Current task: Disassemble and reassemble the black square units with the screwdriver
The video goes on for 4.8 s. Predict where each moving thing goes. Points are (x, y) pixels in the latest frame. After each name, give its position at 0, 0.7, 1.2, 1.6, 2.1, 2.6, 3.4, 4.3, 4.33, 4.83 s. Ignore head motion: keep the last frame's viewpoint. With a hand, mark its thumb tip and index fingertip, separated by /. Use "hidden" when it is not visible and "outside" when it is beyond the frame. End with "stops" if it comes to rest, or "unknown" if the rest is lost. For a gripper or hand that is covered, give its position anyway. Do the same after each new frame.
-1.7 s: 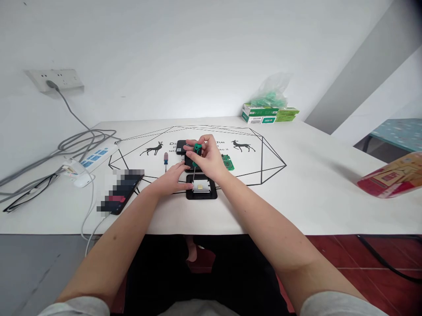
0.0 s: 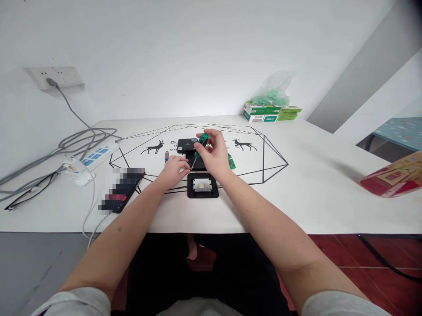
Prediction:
green and black screwdriver: (198, 150) (199, 153) (194, 159) (193, 159) (193, 159) (193, 159) (193, 161) (192, 162) (192, 162) (190, 166)
left hand: (189, 170)/(190, 172) (182, 164)/(186, 159) (194, 199)/(194, 181) (195, 195)/(193, 182) (194, 193)/(192, 182) (193, 193)/(193, 181) (196, 196)/(199, 164) (195, 194)/(198, 163) (195, 194)/(198, 163) (197, 197)/(197, 163)
right hand: (194, 144)/(202, 133) (192, 144)/(200, 134) (187, 155)/(190, 143) (185, 158)/(187, 146) (186, 157)/(188, 145) (185, 158)/(187, 145) (184, 159)/(187, 146) (184, 160)/(186, 148) (184, 160)/(186, 148) (178, 166)/(185, 152)

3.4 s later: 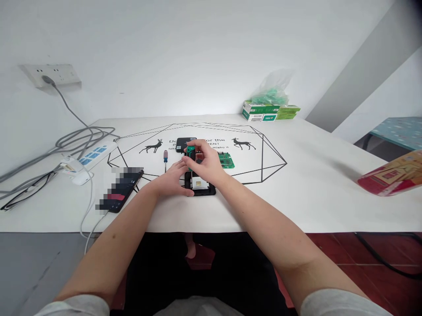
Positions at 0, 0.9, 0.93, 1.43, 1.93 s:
right hand: (183, 158)/(185, 145) (182, 160)/(184, 147) (182, 160)/(184, 147) (177, 165)/(183, 152) (180, 161)/(186, 148)

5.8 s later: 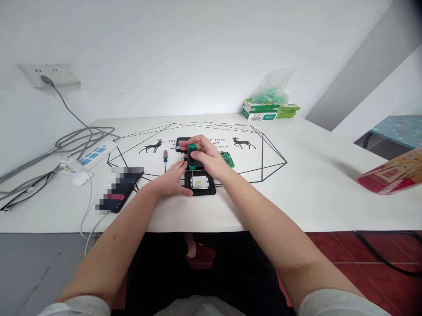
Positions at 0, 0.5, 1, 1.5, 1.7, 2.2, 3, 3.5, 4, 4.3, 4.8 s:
green and black screwdriver: (192, 161) (193, 158) (199, 149) (204, 149) (206, 153) (204, 154) (202, 158) stops
right hand: (190, 153)/(188, 145) (188, 150)/(187, 142) (198, 139)/(200, 130) (200, 141)/(201, 133) (200, 145)/(200, 139) (198, 148)/(197, 142) (201, 144)/(195, 144) (198, 147)/(198, 144) (201, 146)/(193, 144) stops

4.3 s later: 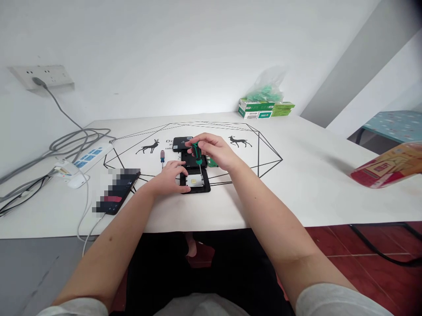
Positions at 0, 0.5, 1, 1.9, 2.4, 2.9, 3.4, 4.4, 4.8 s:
green and black screwdriver: (198, 157) (198, 157) (200, 156) (201, 154) (201, 154) (205, 144) (200, 144) (224, 152) (236, 156)
left hand: (189, 190)/(187, 179) (189, 190)/(187, 179) (189, 191)/(187, 179) (189, 191)/(187, 179) (189, 191)/(187, 179) (190, 187)/(187, 177) (181, 164)/(180, 168) (177, 163)/(175, 157) (183, 168)/(182, 159)
right hand: (195, 145)/(192, 143) (194, 146)/(190, 143) (195, 148)/(198, 143) (195, 149)/(206, 140) (204, 144)/(199, 140) (203, 133)/(213, 123) (203, 132)/(212, 127) (230, 149)/(231, 144) (199, 171)/(200, 168)

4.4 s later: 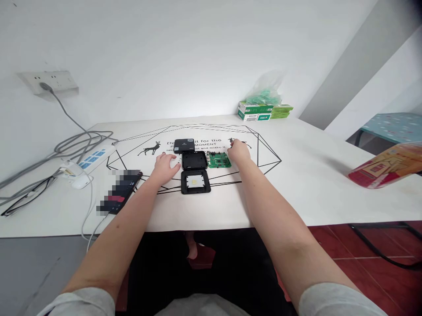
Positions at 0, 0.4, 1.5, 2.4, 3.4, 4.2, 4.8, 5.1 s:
green and black screwdriver: (222, 153) (233, 157) stops
silver metal plate with yellow pad: (195, 181) (195, 182) (219, 178) stops
green circuit board: (220, 161) (220, 161) (220, 161) (203, 147) (188, 161) (195, 161) stops
left hand: (178, 164)/(176, 159) (184, 169)/(183, 161) (184, 174)/(186, 170) (185, 171)/(185, 163) (187, 168)/(187, 166) (186, 168)/(187, 167) (186, 166)/(186, 168) (186, 166)/(184, 169)
right hand: (230, 151)/(230, 146) (199, 172)/(201, 169) (219, 175)/(217, 169) (211, 149)/(211, 151) (194, 165)/(191, 167) (201, 169)/(207, 167) stops

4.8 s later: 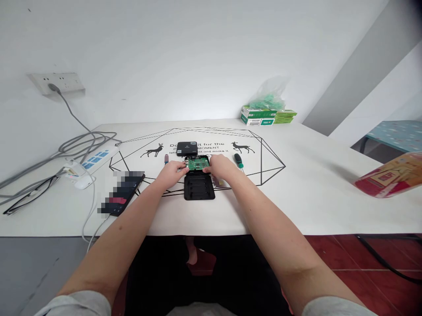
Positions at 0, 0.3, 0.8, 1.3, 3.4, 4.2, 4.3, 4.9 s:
green and black screwdriver: (239, 163) (239, 163) (239, 163) (239, 163) (235, 158) (194, 155) (195, 154) (205, 148)
silver metal plate with yellow pad: (220, 183) (220, 183) (220, 183) (221, 183) (199, 186) stops
left hand: (188, 168)/(189, 171) (188, 169)/(186, 172) (187, 170)/(189, 172) (192, 182)/(192, 168) (177, 169)/(181, 169) (172, 167)/(177, 167) (173, 168)/(178, 167) (186, 170)/(187, 169)
right hand: (204, 171)/(209, 171) (204, 170)/(209, 169) (205, 171)/(206, 166) (223, 190)/(222, 180) (230, 157)/(233, 155) (194, 157)/(199, 151) (195, 157)/(200, 151) (207, 143)/(214, 141)

